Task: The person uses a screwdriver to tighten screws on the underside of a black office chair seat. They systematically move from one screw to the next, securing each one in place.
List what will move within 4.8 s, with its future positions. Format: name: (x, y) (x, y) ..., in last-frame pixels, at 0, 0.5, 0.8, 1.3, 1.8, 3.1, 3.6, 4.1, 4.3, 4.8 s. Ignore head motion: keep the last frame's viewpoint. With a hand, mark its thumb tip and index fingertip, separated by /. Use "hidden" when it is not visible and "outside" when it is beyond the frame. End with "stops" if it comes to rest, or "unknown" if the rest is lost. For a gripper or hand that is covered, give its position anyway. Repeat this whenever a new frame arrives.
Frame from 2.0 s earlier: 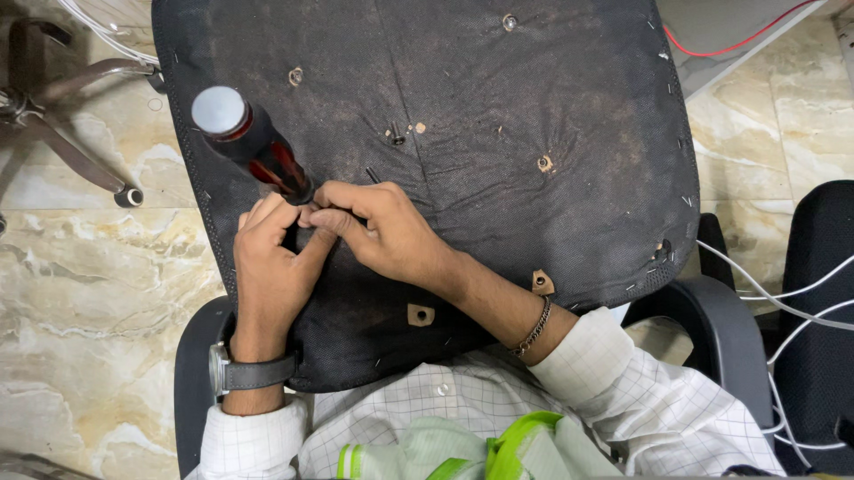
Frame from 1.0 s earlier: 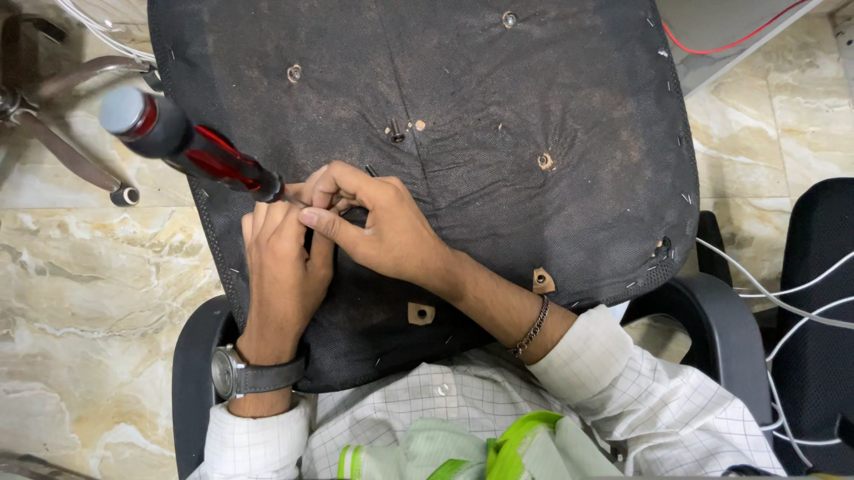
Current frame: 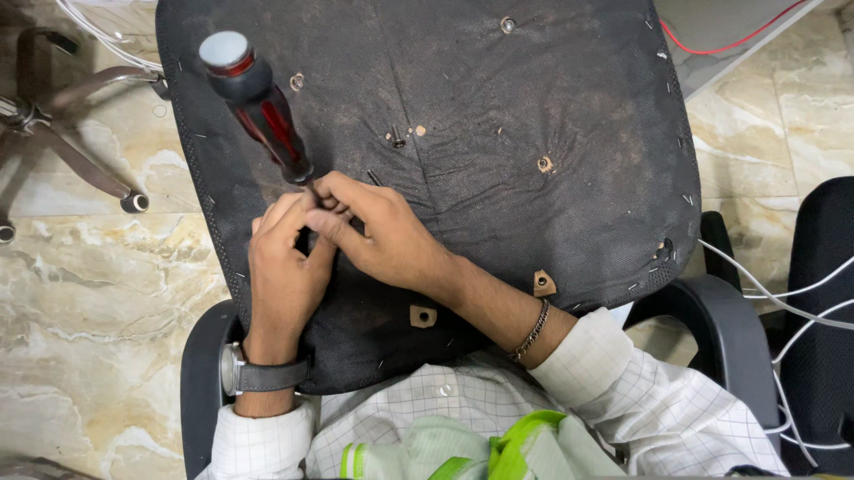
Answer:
red and black screwdriver: (264, 117) (311, 125) (299, 132) (319, 173) (349, 118) (524, 68) (355, 1) outside outside outside
black screw: hidden hidden hidden hidden (333, 207) (362, 229) stops
left hand: (339, 221)/(327, 205) (348, 228)/(333, 198) (344, 233)/(332, 206) (343, 216)/(314, 218) (344, 216)/(334, 200) (336, 125)/(337, 101) (277, 77)/(280, 60) (289, 65)/(274, 67) (297, 60)/(275, 69) (291, 65)/(277, 70)
right hand: (313, 218)/(316, 208) (315, 217)/(316, 206) (316, 217)/(325, 206) (321, 210)/(319, 199) (339, 182)/(344, 177) (428, 106)/(428, 108) (319, 47)/(328, 52) (266, 42)/(280, 37) (271, 47)/(281, 39) (268, 44)/(288, 51)

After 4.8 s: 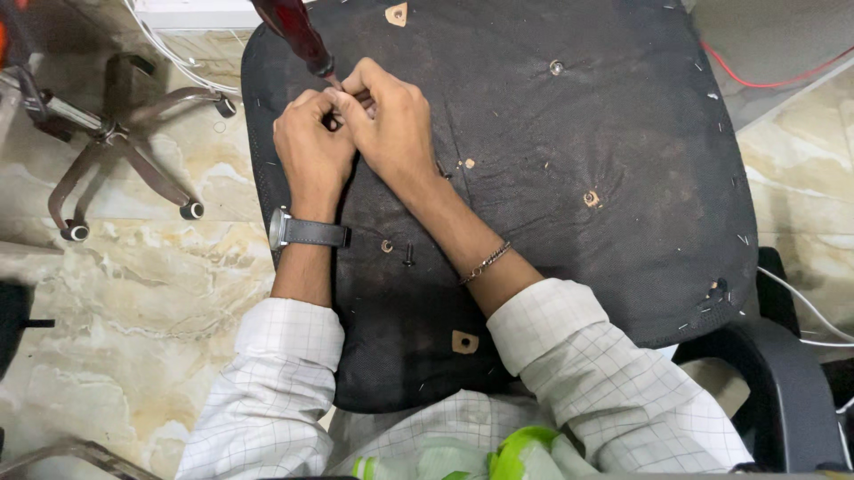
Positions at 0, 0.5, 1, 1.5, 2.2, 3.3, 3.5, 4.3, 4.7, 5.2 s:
red and black screwdriver: (295, 27) (314, 45) (329, 30) (310, 36) (335, 35) (344, 34) (342, 34) (358, 47) (344, 52) (346, 54)
right hand: (332, 89)/(349, 94) (342, 96)/(355, 93) (344, 89)/(356, 85) (343, 86)/(340, 83) (352, 92)/(356, 92) (351, 83)/(339, 71) (346, 82)/(338, 65) (342, 87)/(344, 74) (336, 87)/(338, 75) (336, 93)/(339, 72)

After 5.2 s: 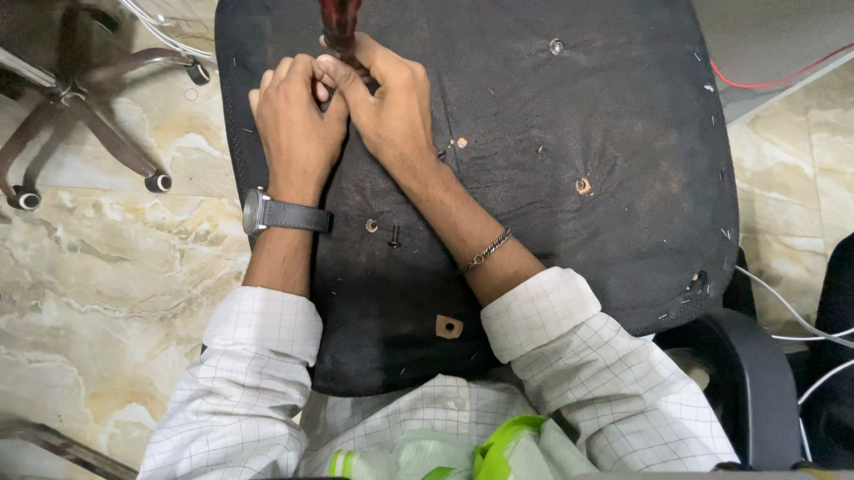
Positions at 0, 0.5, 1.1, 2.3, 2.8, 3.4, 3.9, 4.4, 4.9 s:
red and black screwdriver: (339, 19) (337, 13) (311, 14) (350, 22) (319, 28) (299, 33) (295, 27) (303, 9) (278, 28)
left hand: (337, 79)/(323, 86) (348, 86)/(331, 86) (348, 79)/(333, 82) (350, 91)/(329, 81) (351, 87)/(327, 93) (349, 90)/(330, 90) (348, 84)/(328, 86) stops
right hand: (326, 61)/(330, 38) (337, 51)/(343, 50) (341, 56)/(342, 45) (338, 61)/(341, 48) (326, 76)/(331, 65) (330, 74)/(339, 80) (322, 70)/(337, 71) (328, 62)/(328, 58) (330, 71)/(327, 70)

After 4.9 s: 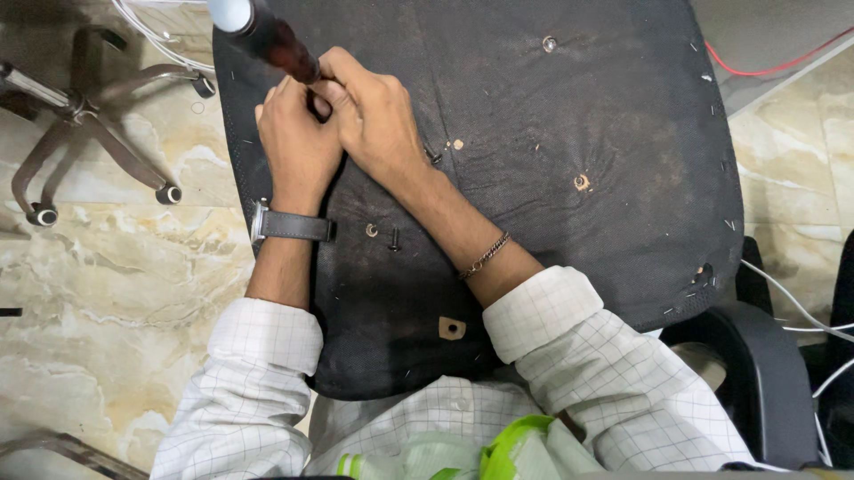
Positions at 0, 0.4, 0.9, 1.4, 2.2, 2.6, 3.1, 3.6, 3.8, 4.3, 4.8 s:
red and black screwdriver: (272, 43) (226, 67) (259, 33) (302, 33) (271, 27) (294, 30) (321, 24) (315, 24) (322, 37) (334, 36) (355, 33)
left hand: (343, 88)/(323, 96) (343, 91)/(328, 94) (333, 91)/(325, 98) (328, 95)/(326, 85) (332, 88)/(328, 89) (334, 91)/(328, 92) (335, 90)/(326, 95) (330, 76)/(321, 92) (325, 82)/(320, 86) (336, 82)/(323, 97) (344, 93)/(326, 96)
right hand: (323, 82)/(321, 80) (310, 86)/(316, 76) (321, 80)/(318, 79) (318, 77)/(338, 89) (314, 77)/(326, 64) (310, 71)/(324, 66) (325, 70)/(321, 52) (323, 69)/(331, 54) (323, 71)/(341, 73) (321, 69)/(331, 56) (335, 61)/(343, 42)

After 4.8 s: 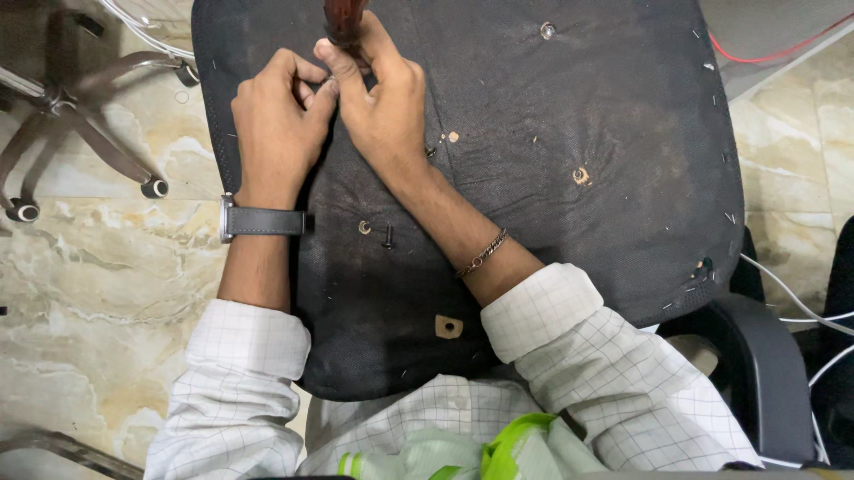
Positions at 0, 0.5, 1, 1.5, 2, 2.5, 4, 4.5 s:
red and black screwdriver: (343, 16) (358, 26) (358, 13) (360, 12) (369, 11) (366, 19) (376, 28) (376, 26)
left hand: (334, 81)/(314, 85) (340, 76)/(315, 65) (347, 69)/(326, 74) (342, 75)/(328, 83) (340, 79)/(314, 66) (341, 81)/(315, 81) (345, 89)/(321, 80) (327, 69)/(305, 78)
right hand: (323, 47)/(331, 26) (330, 51)/(338, 32) (335, 49)/(348, 22) (336, 48)/(352, 16) (340, 48)/(350, 32) (336, 54)/(350, 35) (338, 56)/(350, 53) (337, 56)/(348, 52)

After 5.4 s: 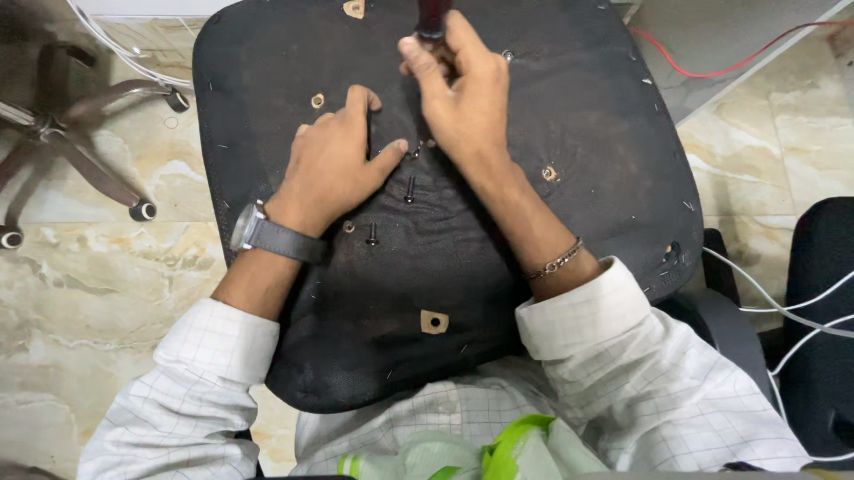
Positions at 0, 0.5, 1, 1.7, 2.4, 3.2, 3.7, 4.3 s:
red and black screwdriver: (431, 16) (630, 19) (540, 33) (472, 59) (458, 35) (471, 69) (502, 80) (494, 102)
left hand: (397, 142)/(365, 106) (381, 116)/(360, 112) (332, 123)/(323, 111) (367, 126)/(331, 101) (368, 135)/(338, 106) (369, 147)/(345, 117) (486, 129)/(449, 86) (529, 141)/(527, 90)
right hand: (408, 41)/(420, 44) (595, 44)/(585, 53) (451, 68)/(452, 75) (524, 67)/(528, 48) (503, 46)/(515, 32) (519, 87)/(534, 68) (546, 95)/(548, 79) (546, 104)/(542, 101)

